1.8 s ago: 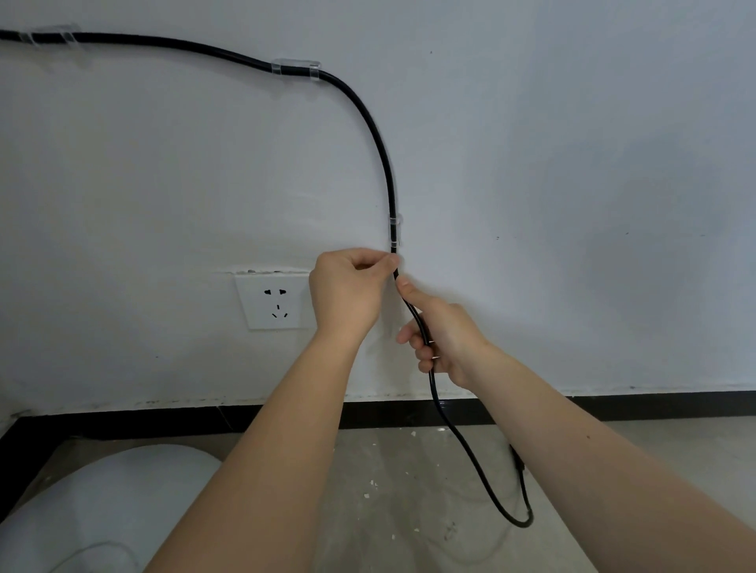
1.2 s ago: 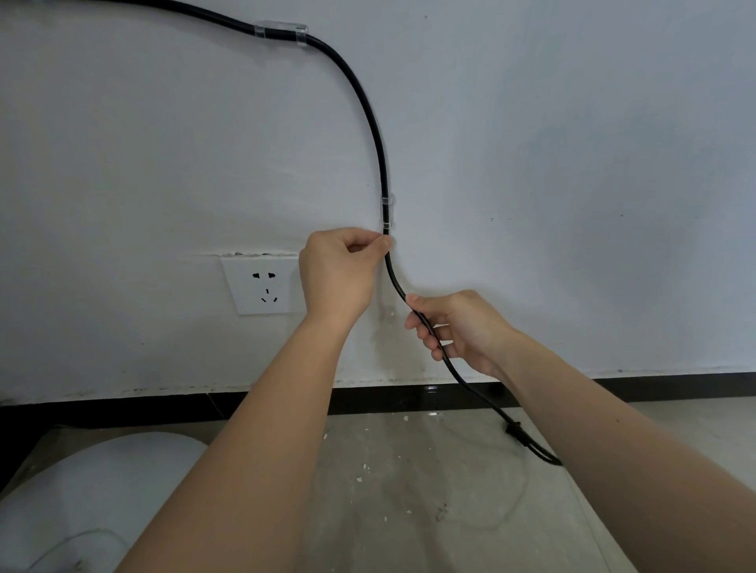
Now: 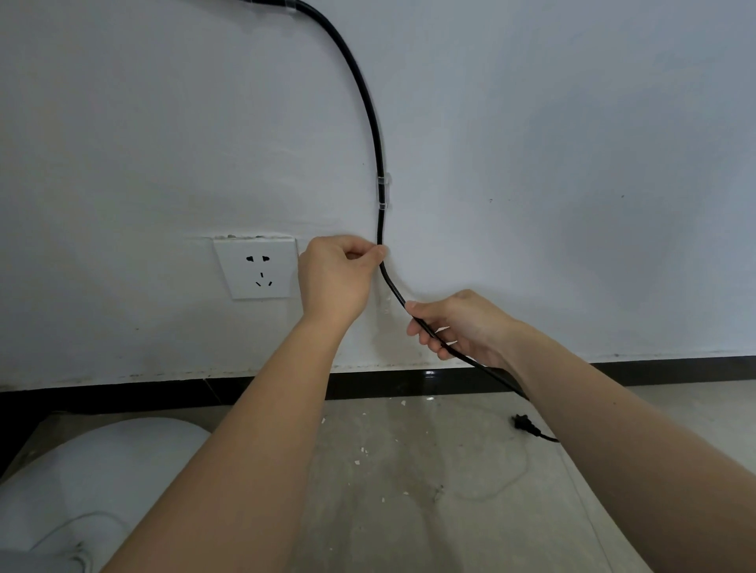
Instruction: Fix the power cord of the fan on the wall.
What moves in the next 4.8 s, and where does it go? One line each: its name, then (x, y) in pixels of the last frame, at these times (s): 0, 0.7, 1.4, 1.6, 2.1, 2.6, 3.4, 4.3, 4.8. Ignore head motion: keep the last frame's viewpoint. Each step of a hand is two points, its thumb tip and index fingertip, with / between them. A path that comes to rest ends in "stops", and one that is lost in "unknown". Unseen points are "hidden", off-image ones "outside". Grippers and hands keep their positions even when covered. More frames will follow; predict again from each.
black fan power cord: (380, 236) (379, 241) (376, 244) (376, 246) (376, 246) (374, 246) (379, 251) (384, 268) (383, 268)
left hand: (384, 243)/(385, 253) (383, 271)/(385, 286) (386, 287)/(382, 302) (384, 289)/(380, 298) (387, 285)/(380, 291) (390, 288)/(384, 297) (390, 289)/(388, 294) (385, 289)/(387, 298) (376, 304)/(367, 328)
right hand: (402, 308)/(410, 336) (395, 302)/(401, 327) (397, 323)/(412, 339) (394, 322)/(406, 341) (408, 333)/(415, 348) (424, 322)/(426, 328) (418, 327)/(416, 339) (384, 328)/(385, 351) (383, 326)/(383, 350)

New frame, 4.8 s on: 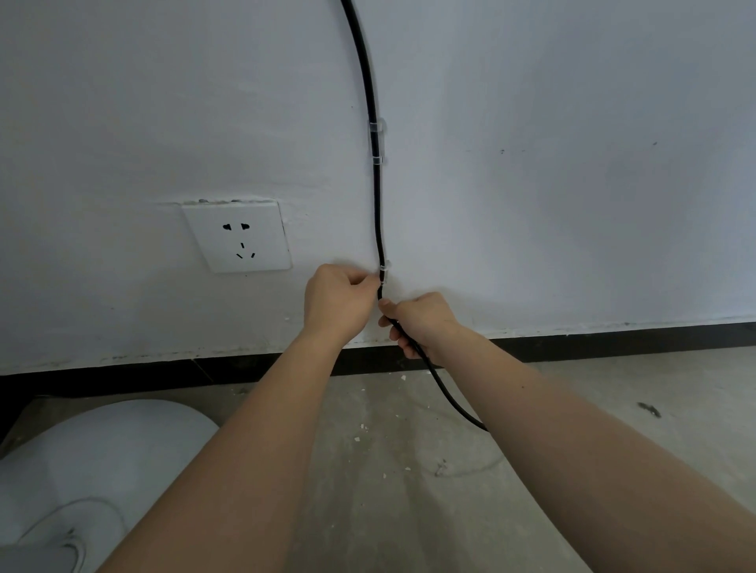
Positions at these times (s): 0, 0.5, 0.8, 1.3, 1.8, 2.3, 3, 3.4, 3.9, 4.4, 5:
black fan power cord: (379, 236) (381, 250) (383, 258) (386, 282) (376, 273) (384, 272) stops
left hand: (373, 276)/(363, 302) (381, 440)/(394, 424) (437, 439)/(461, 417) (380, 435)/(388, 442) (289, 387)/(288, 400) (272, 370)/(258, 379) (223, 315)/(223, 348) (257, 347)/(264, 360) (246, 332)/(243, 331) (246, 316)/(243, 313) (249, 312)/(251, 311)
right hand: (380, 300)/(382, 325) (378, 303)/(383, 326) (378, 304)/(380, 328) (382, 306)/(381, 332) (362, 306)/(362, 332) (328, 329)/(328, 348) (319, 329)/(309, 344) (320, 327)/(309, 344) (303, 327)/(299, 336) (313, 309)/(304, 328) (316, 314)/(300, 329)

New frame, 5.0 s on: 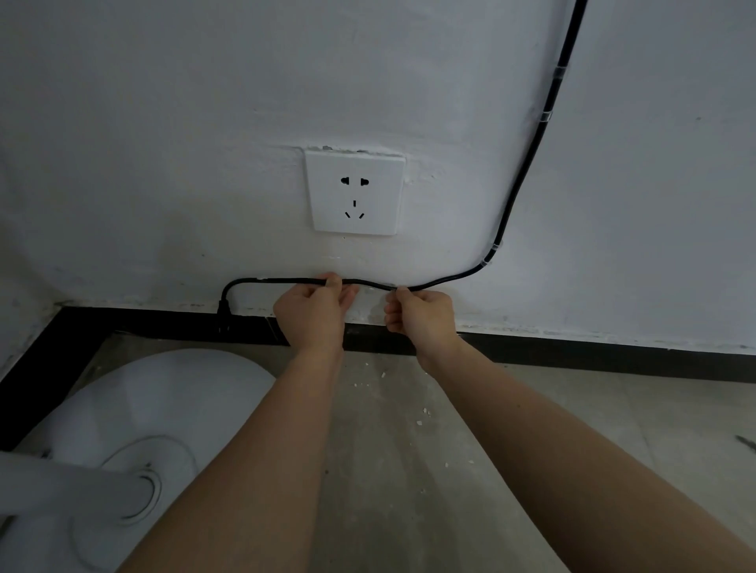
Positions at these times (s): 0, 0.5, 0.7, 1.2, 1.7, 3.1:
left hand: (337, 277)/(342, 276) (346, 283)/(346, 281) (355, 289)/(347, 290) (369, 289)/(366, 287) (367, 294)/(363, 295) (367, 284)/(351, 288)
right hand: (400, 289)/(385, 302) (396, 286)/(387, 299) (395, 288)/(388, 303) (395, 287)/(388, 299) (396, 290)/(394, 305) (398, 288)/(397, 314)

